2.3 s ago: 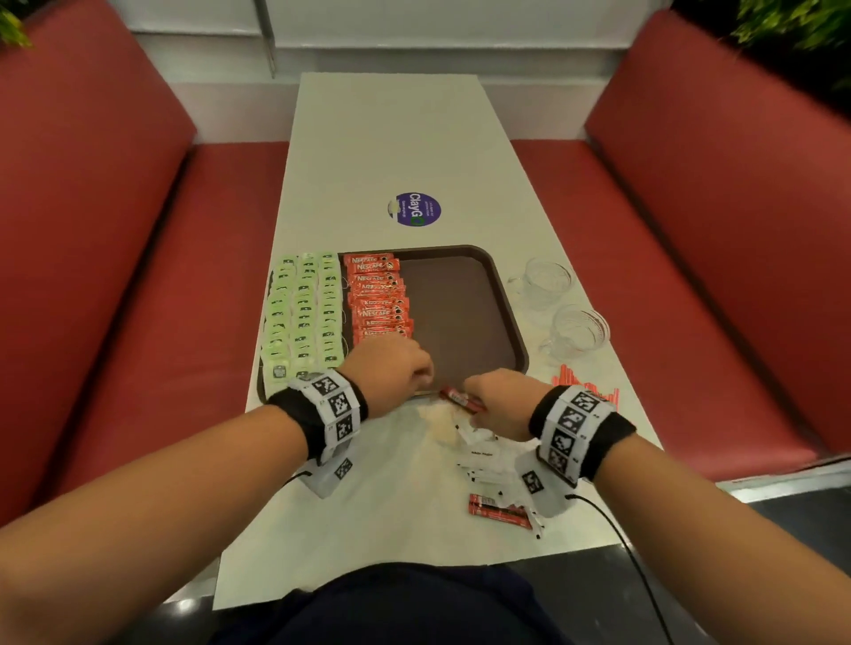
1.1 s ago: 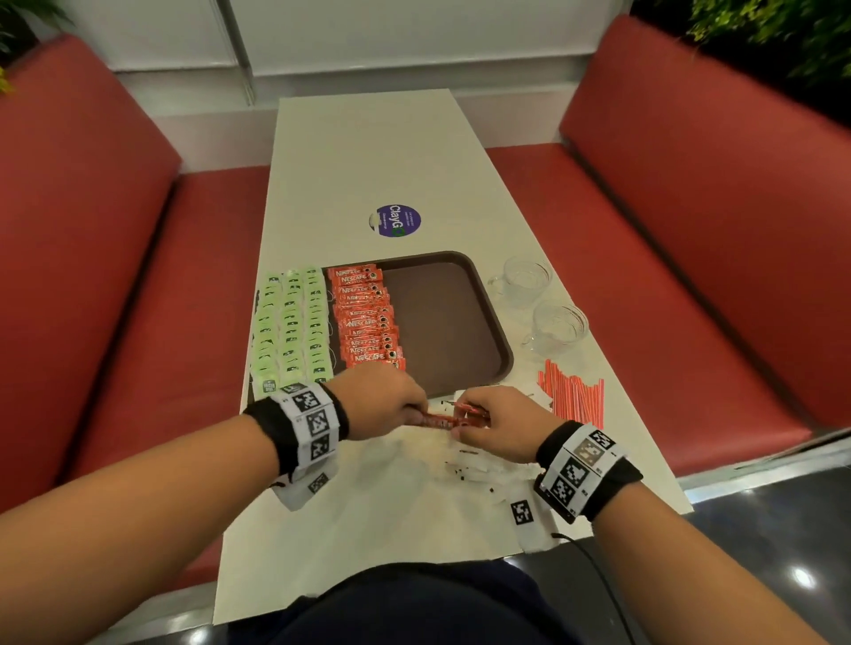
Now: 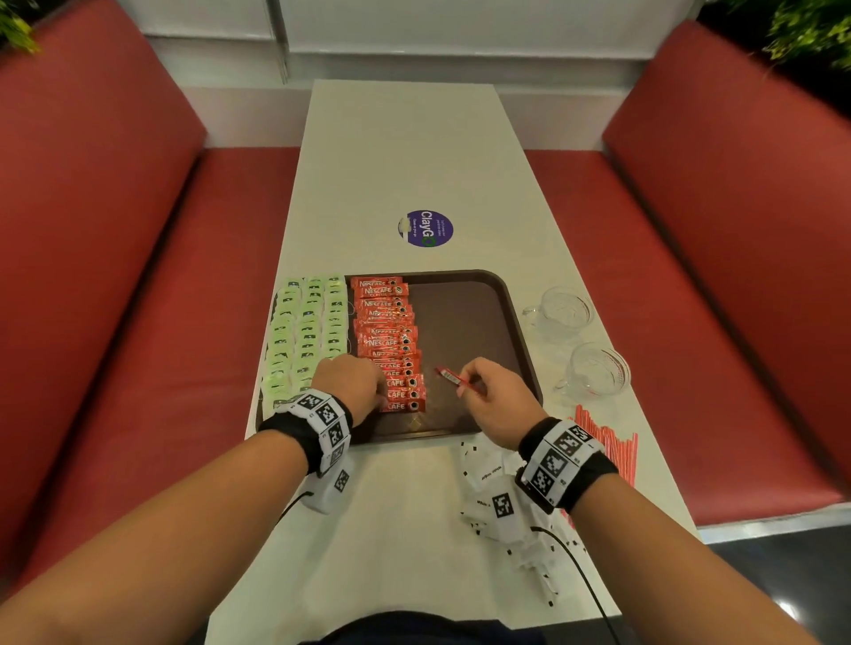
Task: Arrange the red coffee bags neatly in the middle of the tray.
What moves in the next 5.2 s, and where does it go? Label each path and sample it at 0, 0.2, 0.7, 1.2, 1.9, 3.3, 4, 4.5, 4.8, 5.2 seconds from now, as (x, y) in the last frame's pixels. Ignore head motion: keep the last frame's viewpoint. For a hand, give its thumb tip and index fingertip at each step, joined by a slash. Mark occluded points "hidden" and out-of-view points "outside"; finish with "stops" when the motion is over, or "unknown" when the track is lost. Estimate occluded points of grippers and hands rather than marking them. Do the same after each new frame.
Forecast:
red Nescafe coffee sachet: (455, 380) (437, 389) (398, 406) (394, 420) (396, 414) (391, 422) stops
left hand: (388, 399)/(380, 397) (390, 392)/(378, 390) (380, 396)/(375, 400) (379, 410)/(363, 387) (376, 418)/(370, 413) (361, 361)/(360, 359) (359, 335)/(362, 333) (356, 317)/(363, 311) (361, 315)/(363, 307) (361, 306)/(366, 298)
right hand: (462, 387)/(461, 389) (448, 393)/(445, 395) (430, 384)/(427, 372) (410, 404)/(426, 402) (426, 419)/(431, 415) (426, 374)/(425, 374) (421, 357)/(423, 364) (417, 330)/(421, 337) (409, 324)/(412, 333) (396, 304)/(406, 316)

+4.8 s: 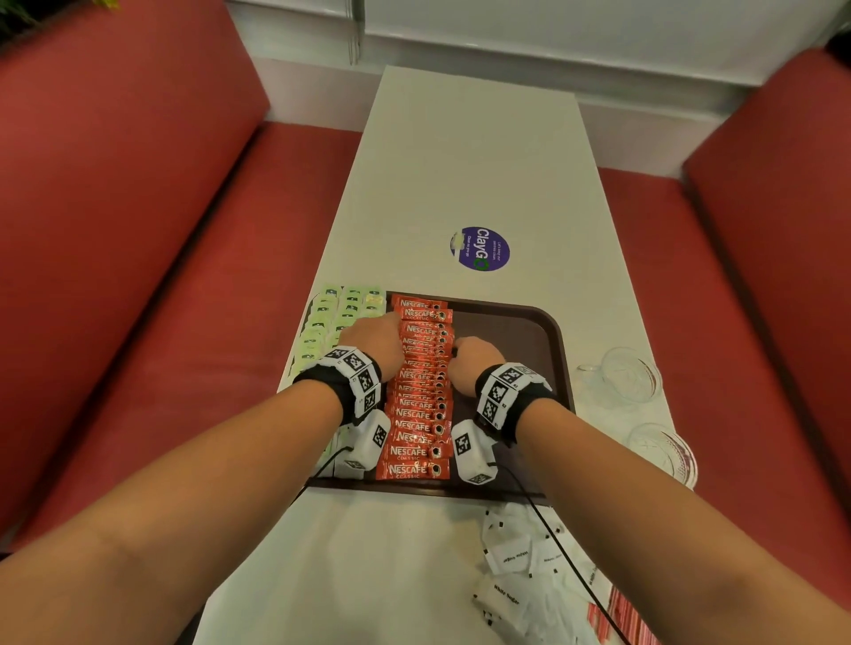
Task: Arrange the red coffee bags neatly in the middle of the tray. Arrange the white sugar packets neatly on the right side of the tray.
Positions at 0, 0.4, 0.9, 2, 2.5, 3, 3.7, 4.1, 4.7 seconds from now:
white sugar packet: hidden hidden hidden hidden hidden (510, 581) (471, 511) (471, 451) (488, 348)
white sugar packet: hidden hidden hidden hidden (540, 530) (563, 509) (506, 521) (518, 454) (589, 381)
left hand: (397, 340)/(401, 329) (399, 329)/(405, 320) (399, 314)/(404, 303) (479, 477)/(471, 468) (523, 537)/(511, 526) (501, 610)/(528, 566) (474, 553)/(471, 516) (459, 453)/(462, 447) (476, 344)/(476, 332)
right hand: (448, 360)/(448, 369) (437, 337)/(445, 350) (428, 331)/(432, 335) (521, 471)/(513, 460) (532, 542)/(536, 521) (559, 514)/(567, 511) (471, 528)/(487, 502) (488, 454)/(490, 454) (590, 383)/(582, 385)

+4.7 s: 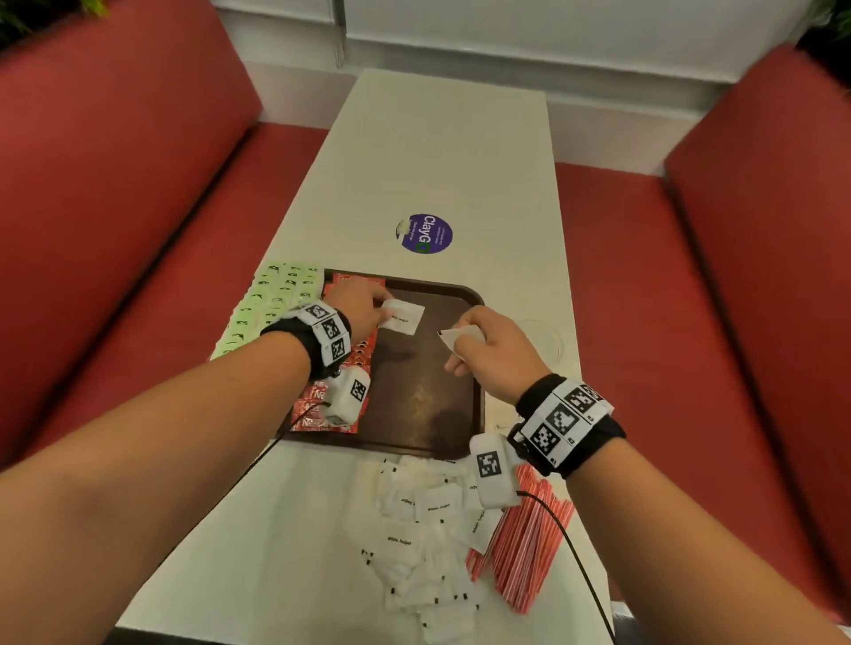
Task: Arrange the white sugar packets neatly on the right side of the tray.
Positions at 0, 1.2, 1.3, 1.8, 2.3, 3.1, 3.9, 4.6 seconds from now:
white sugar packet: (402, 317) (407, 295) (407, 295) (407, 295) (407, 295) hidden hidden hidden
white sugar packet: (460, 336) (439, 315) (439, 316) (414, 322) (393, 305) (417, 302) (417, 293) (416, 293)
left hand: (387, 311)/(391, 303) (405, 266)/(385, 280) (415, 255)/(397, 279) (418, 334)/(415, 324) (387, 298)/(384, 295) (411, 309)/(399, 312) (410, 300)/(399, 298) (408, 299)/(391, 298)
right hand: (460, 339)/(455, 341) (447, 314)/(445, 308) (449, 314)/(447, 311) (425, 323)/(443, 297) (431, 311)/(433, 308) (432, 316)/(426, 318) (429, 314)/(420, 309) (426, 312)/(416, 299)

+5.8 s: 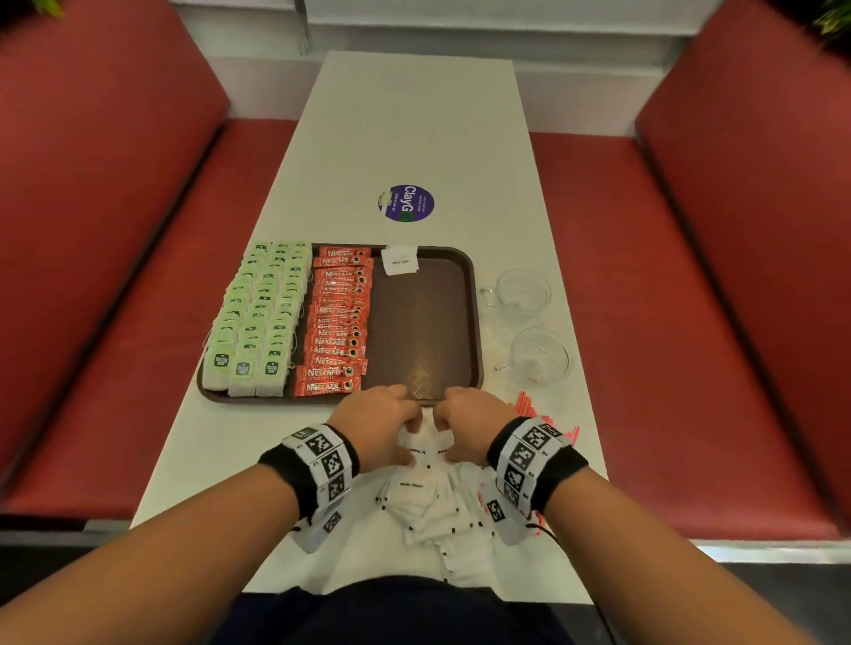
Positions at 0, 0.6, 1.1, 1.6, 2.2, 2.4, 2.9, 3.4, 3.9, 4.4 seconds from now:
white sugar packet: hidden (406, 389) (407, 318) (395, 269) (405, 262) (406, 260) (407, 255) hidden hidden hidden
white sugar packet: hidden (454, 377) (436, 326) (452, 293) (441, 293) (431, 288) (405, 275) stops
left hand: (421, 458)/(417, 430) (395, 387)/(405, 383) (411, 327)/(411, 317) (388, 260)/(388, 257) (407, 242)/(396, 240) (432, 247)/(426, 266) (401, 281)/(403, 272) (402, 267)/(394, 257) (445, 334)/(438, 332) (424, 456)/(425, 428)
right hand: (443, 453)/(437, 431) (458, 386)/(449, 380) (412, 326)/(413, 328) (447, 299)/(449, 300) (444, 290)/(443, 290) (448, 286)/(446, 286) (437, 314)/(443, 307) (455, 416)/(451, 398) (463, 422)/(458, 415) (462, 422)/(469, 426)

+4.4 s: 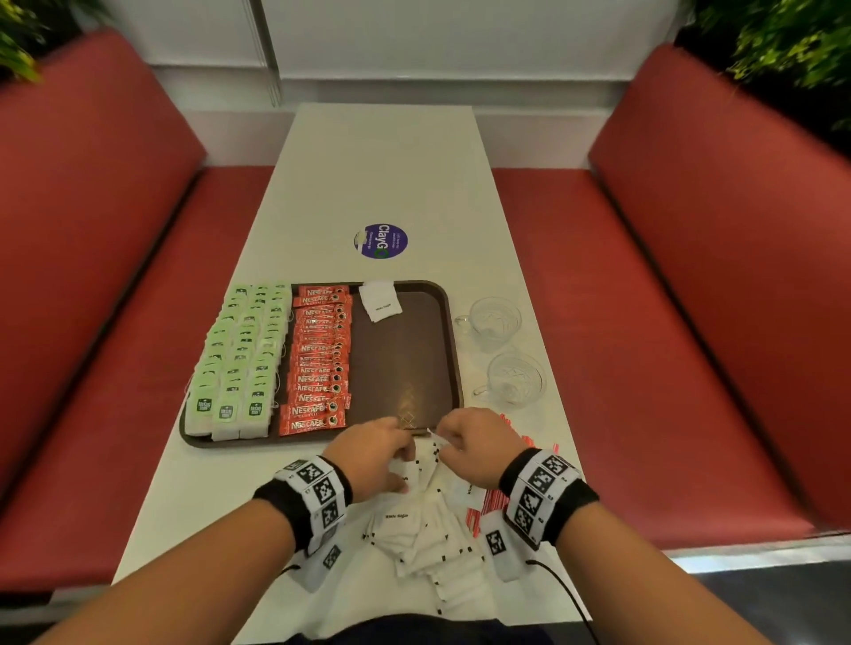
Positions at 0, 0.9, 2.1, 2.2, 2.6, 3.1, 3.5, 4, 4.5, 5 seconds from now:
white sugar packet: (406, 468) (409, 400) (385, 308) (386, 308) (391, 308) (387, 302) (383, 297) hidden hidden hidden
white sugar packet: (437, 438) (447, 397) (440, 361) (439, 363) (442, 367) (429, 349) (393, 319) (383, 313) stops
left hand: (410, 486)/(411, 458) (404, 400)/(398, 401) (379, 306)/(367, 306) (379, 306)/(366, 300) (390, 316)/(389, 298) (423, 314)/(419, 315) (383, 319)/(380, 317) (372, 313)/(363, 299) (436, 410)/(429, 401) (419, 462)/(414, 449)
right hand: (445, 448)/(452, 452) (421, 392)/(426, 398) (445, 367)/(428, 354) (446, 369)/(428, 356) (447, 372)/(429, 356) (435, 353)/(433, 327) (432, 367)/(431, 342) (445, 419)/(437, 409) (472, 460)/(459, 428) (465, 462)/(464, 449)

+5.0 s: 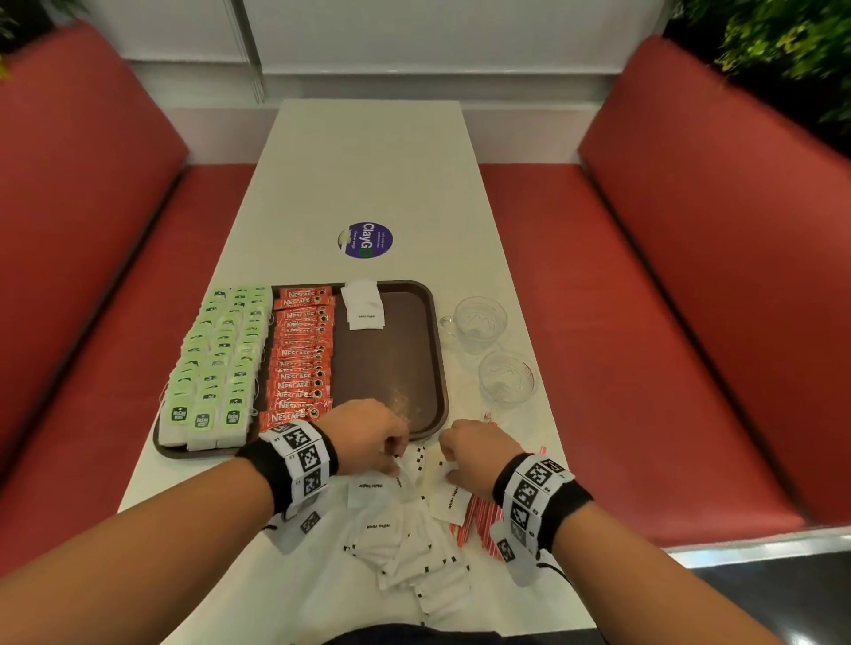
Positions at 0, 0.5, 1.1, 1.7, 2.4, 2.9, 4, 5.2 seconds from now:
white sugar packet: hidden (376, 412) (382, 391) (379, 368) (365, 321) hidden (365, 313) hidden
white sugar packet: (441, 464) (429, 414) (414, 391) (411, 365) (410, 341) (409, 339) (361, 332) (365, 324)
left hand: (401, 470)/(395, 456) (371, 402)/(379, 397) (394, 402)/(391, 401) (375, 373)/(380, 372) (355, 321)/(340, 308) (391, 312)/(355, 287) (357, 330)/(351, 327) (389, 489)/(394, 454)
right hand: (449, 468)/(448, 454) (429, 420)/(425, 414) (390, 393)/(396, 394) (392, 365)/(393, 362) (413, 350)/(413, 353) (409, 350)/(410, 353) (401, 381)/(403, 367) (450, 504)/(443, 470)

